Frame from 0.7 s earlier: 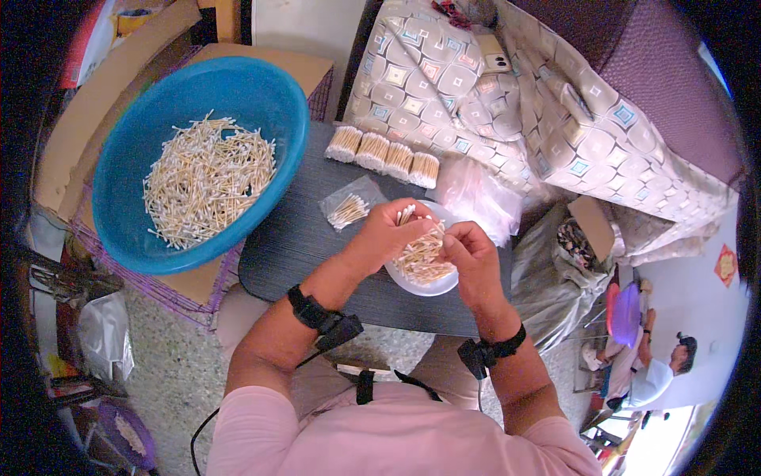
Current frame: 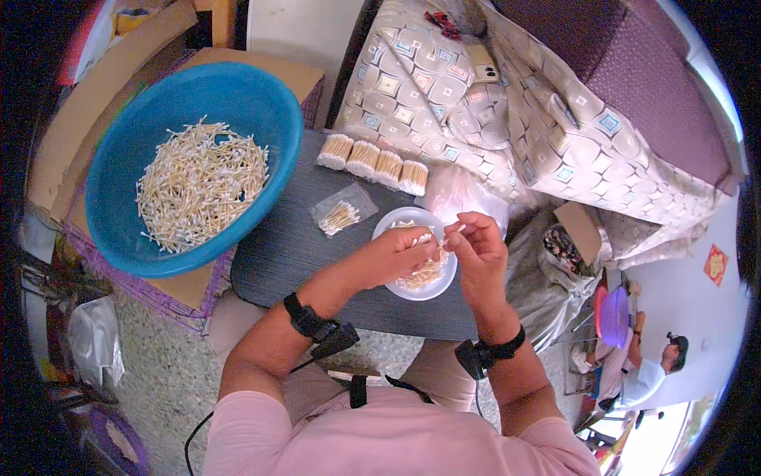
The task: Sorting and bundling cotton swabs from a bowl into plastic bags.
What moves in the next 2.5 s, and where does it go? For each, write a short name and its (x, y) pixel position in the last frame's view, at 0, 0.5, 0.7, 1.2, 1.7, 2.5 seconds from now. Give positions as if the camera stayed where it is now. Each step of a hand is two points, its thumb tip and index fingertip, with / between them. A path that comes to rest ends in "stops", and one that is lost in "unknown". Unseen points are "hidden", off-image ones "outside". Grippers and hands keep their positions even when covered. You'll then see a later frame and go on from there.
small bunch of cotton swabs: (421, 240) (412, 226) (394, 206) (395, 212) (400, 225) (403, 229)
single cotton swab: (454, 228) (456, 232) (456, 239) (453, 248) (447, 254) (440, 247)
left hand: (435, 248)/(434, 262) (423, 228)/(432, 241) (407, 205)/(421, 219) (409, 211)/(420, 221) (421, 232)/(430, 231) (425, 239)/(432, 238)
right hand: (453, 234)/(458, 221) (452, 235)/(449, 224) (454, 244)/(452, 234) (445, 249)/(449, 246) (451, 257)/(450, 258) (444, 253)/(445, 251)

